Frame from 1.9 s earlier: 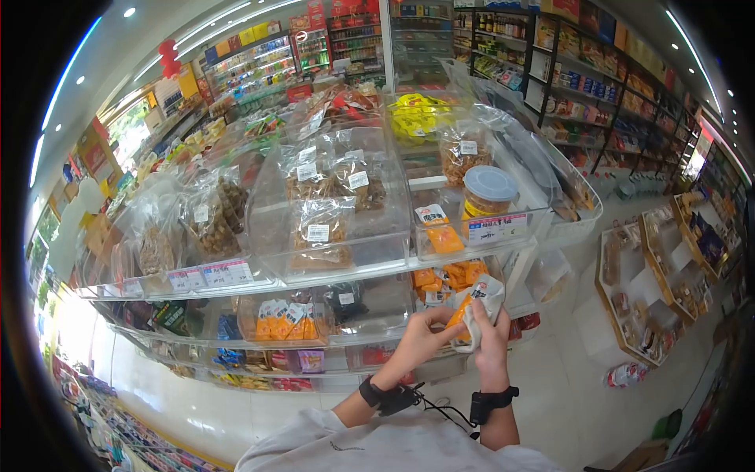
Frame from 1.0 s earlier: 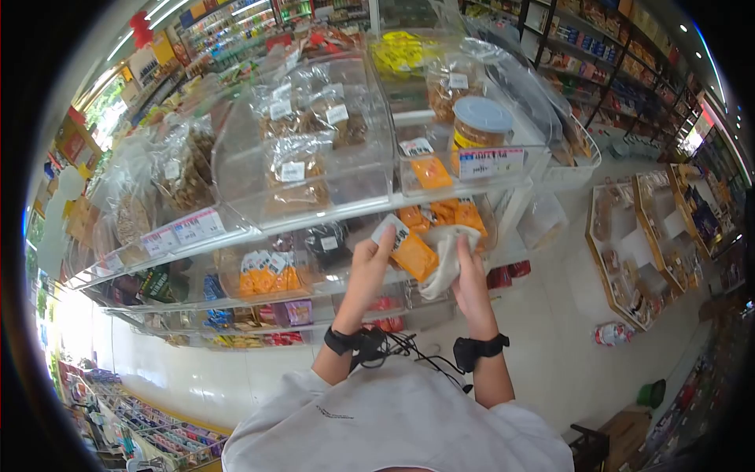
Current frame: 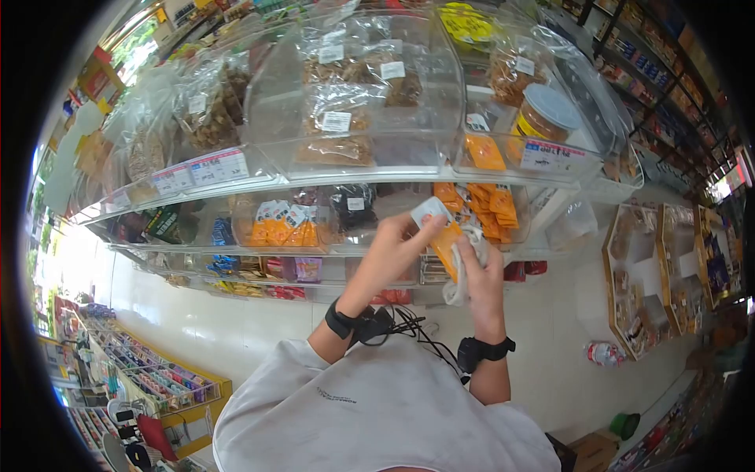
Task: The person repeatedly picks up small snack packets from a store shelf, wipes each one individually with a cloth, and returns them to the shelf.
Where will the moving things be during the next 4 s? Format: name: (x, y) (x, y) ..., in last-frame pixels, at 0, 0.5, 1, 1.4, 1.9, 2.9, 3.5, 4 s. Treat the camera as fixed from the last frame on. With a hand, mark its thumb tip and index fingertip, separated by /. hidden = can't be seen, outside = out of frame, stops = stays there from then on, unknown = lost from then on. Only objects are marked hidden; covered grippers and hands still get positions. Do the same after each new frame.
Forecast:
white wiping cloth: (464, 267) (442, 244) (417, 272) (435, 266) (455, 256) (526, 275) (516, 256) (489, 241)
orange and white snack packet: (441, 234) (395, 222) (390, 220) (290, 212) (291, 227) (297, 226) stops
orange and white snack packet: hidden hidden hidden hidden hidden (479, 194) (486, 205) (481, 227)
left hand: (439, 219)/(433, 237) (386, 202)/(412, 213) (390, 232)/(394, 223) (284, 206)/(275, 201) (281, 226)/(276, 220) (483, 195)/(481, 178) (474, 211)/(472, 202) (474, 253)/(472, 247)
right hand: (458, 241)/(453, 243) (441, 252)/(441, 243) (406, 242)/(407, 248) (447, 228)/(441, 233) (475, 238)/(461, 234) (545, 265)/(532, 252) (540, 249)/(528, 237) (498, 226)/(485, 222)

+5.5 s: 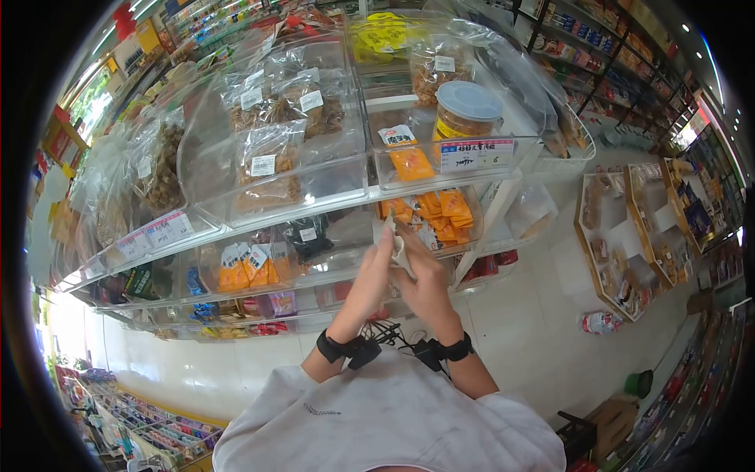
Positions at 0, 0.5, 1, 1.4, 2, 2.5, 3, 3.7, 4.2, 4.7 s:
white wiping cloth: (399, 248) (401, 267) (415, 268) (400, 278) (411, 261) (370, 267) (349, 276) (434, 268) (510, 276) (516, 270)
orange and white snack packet: (387, 235) (379, 247) (374, 242) (379, 241) (358, 236) (352, 239) (328, 247) (260, 263) stops
left hand: (385, 234)/(400, 246) (383, 223)/(383, 242) (364, 219)/(375, 223) (379, 226)/(386, 230) (358, 231)/(370, 240) (347, 251)/(342, 256) (315, 255)/(325, 260) (255, 243)/(254, 242) (431, 216)/(423, 224) (427, 207)/(421, 215)
right hand: (400, 261)/(400, 236) (389, 254)/(388, 252) (421, 238)/(405, 237) (392, 264)/(390, 254) (406, 257)/(408, 250) (358, 250)/(360, 252) (334, 262)/(337, 265) (439, 245)/(439, 237) (529, 267)/(517, 258) (536, 265)/(525, 253)

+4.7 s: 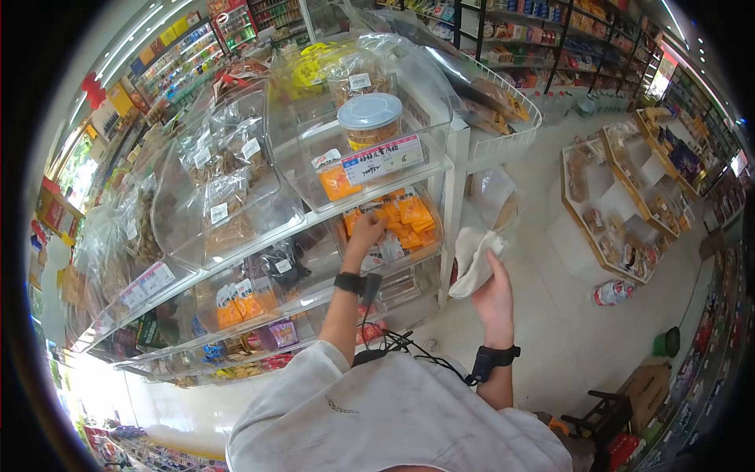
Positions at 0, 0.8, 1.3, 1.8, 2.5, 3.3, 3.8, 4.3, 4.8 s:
white wiping cloth: (473, 261) (372, 267) (368, 275) (372, 269) (390, 265) (381, 276) (374, 273) (363, 279) (366, 267)
orange and white snack packet: (377, 219) (341, 239) (331, 255) (332, 272) (342, 264) (338, 292) (331, 274) (321, 269) (317, 253)
left hand: (385, 219)/(382, 227) (353, 275)/(354, 281) (340, 286)/(340, 286) (353, 278)/(349, 271) (353, 276)/(344, 247) (358, 290)/(358, 287) (345, 273)/(347, 271) (336, 268)/(338, 267) (334, 269)/(345, 277)
right hand: (492, 251)/(480, 242) (370, 250)/(366, 255) (357, 265)/(361, 257) (367, 255)/(368, 254) (390, 246)/(387, 241) (372, 254)/(377, 252) (368, 269)/(371, 251) (359, 266)/(360, 262) (357, 265)/(362, 257)

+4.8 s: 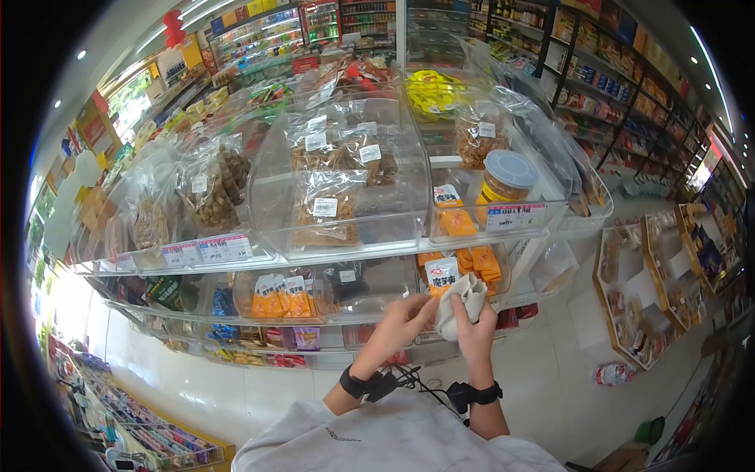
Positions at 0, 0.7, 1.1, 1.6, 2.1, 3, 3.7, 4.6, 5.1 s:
white wiping cloth: (460, 304) (452, 303) (443, 306) (437, 311) (426, 302) (424, 305) (518, 304) (536, 308) (529, 312)
orange and white snack packet: (440, 283) (405, 288) (421, 285) (423, 285) (391, 279) (266, 298) stops
left hand: (437, 299)/(436, 308) (401, 282)/(412, 299) (424, 288)/(424, 301) (421, 292)/(424, 297) (392, 289)/(399, 300) (281, 294)/(276, 291) (453, 287)/(453, 282) (493, 282)/(491, 265) (486, 278)/(487, 258)
right hand: (454, 301)/(458, 294) (444, 309)/(446, 300) (431, 308)/(434, 297) (424, 310)/(425, 304) (424, 290)/(421, 285) (433, 301)/(431, 282) (539, 303)/(530, 291) (552, 313)/(542, 300) (545, 315)/(537, 301)

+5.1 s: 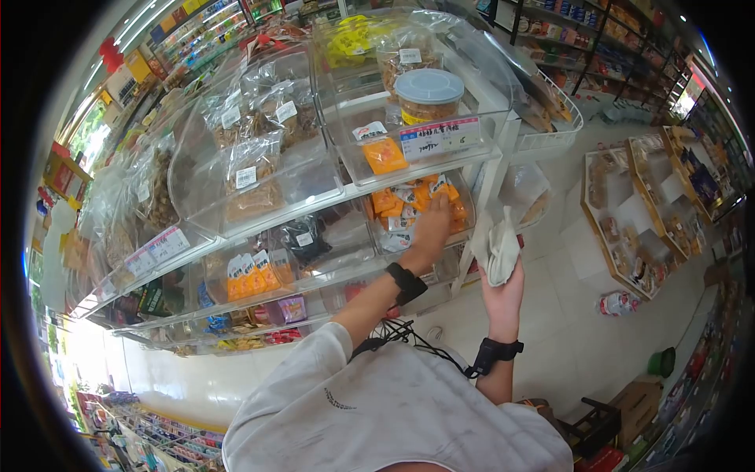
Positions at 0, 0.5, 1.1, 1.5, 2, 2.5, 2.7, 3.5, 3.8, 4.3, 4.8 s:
white wiping cloth: (498, 248) (476, 246) (454, 240) (452, 240) (448, 245) (450, 241) (457, 240) stops
orange and white snack packet: (439, 195) (420, 199) (436, 218) (427, 216) (426, 216) (422, 217) (421, 217) (429, 227) (429, 232) (427, 233) (405, 214)
left hand: (446, 215)/(443, 193) (416, 202)/(414, 195) (425, 230)/(416, 211) (419, 227)/(412, 216) (411, 221)/(411, 211) (414, 225)/(413, 210) (426, 236)/(415, 210) (429, 243)/(431, 225) (428, 241)/(429, 227) (421, 238)/(421, 231) (383, 211)/(398, 211)
right hand: (516, 249)/(505, 234) (498, 246)/(485, 233) (443, 237)/(446, 227) (436, 242)/(439, 231) (432, 254)/(434, 238) (439, 246)/(439, 235) (444, 242)/(445, 233) (444, 241)/(446, 237) (444, 243)/(445, 239) (443, 243)/(445, 239) (448, 243)/(452, 236)

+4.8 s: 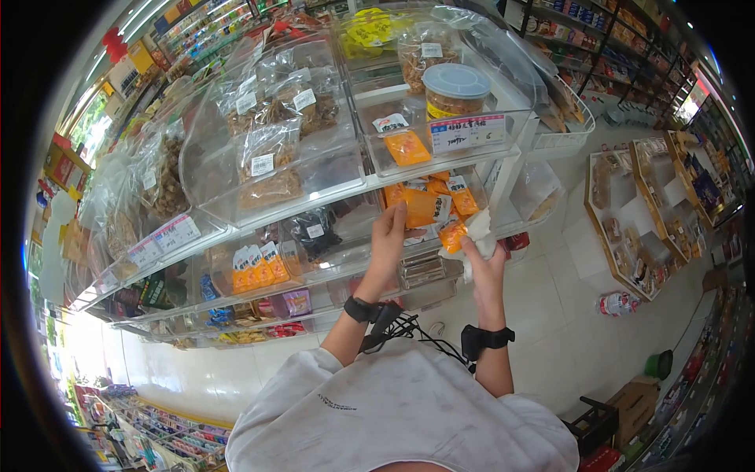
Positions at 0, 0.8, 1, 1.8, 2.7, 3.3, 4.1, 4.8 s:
white wiping cloth: (478, 237) (470, 240) (462, 241) (421, 222) (443, 220) (451, 216) (430, 243) (404, 247)
orange and white snack packet: (423, 208) (432, 222) (423, 221) (416, 207) (423, 213) (399, 238) (388, 231) (373, 236)
left hand: (402, 203)/(416, 204) (431, 215)/(435, 211) (426, 218)/(428, 212) (423, 234)/(433, 233) (417, 225)/(400, 199) (385, 218)/(398, 224) (368, 214)/(385, 219) (358, 221)/(371, 222)
right hand: (466, 237)/(469, 230) (459, 243)/(461, 232) (454, 243)/(453, 234) (425, 239)/(428, 205) (430, 241)/(438, 223) (430, 236)/(437, 210) (428, 240)/(422, 238) (394, 250)/(395, 241)

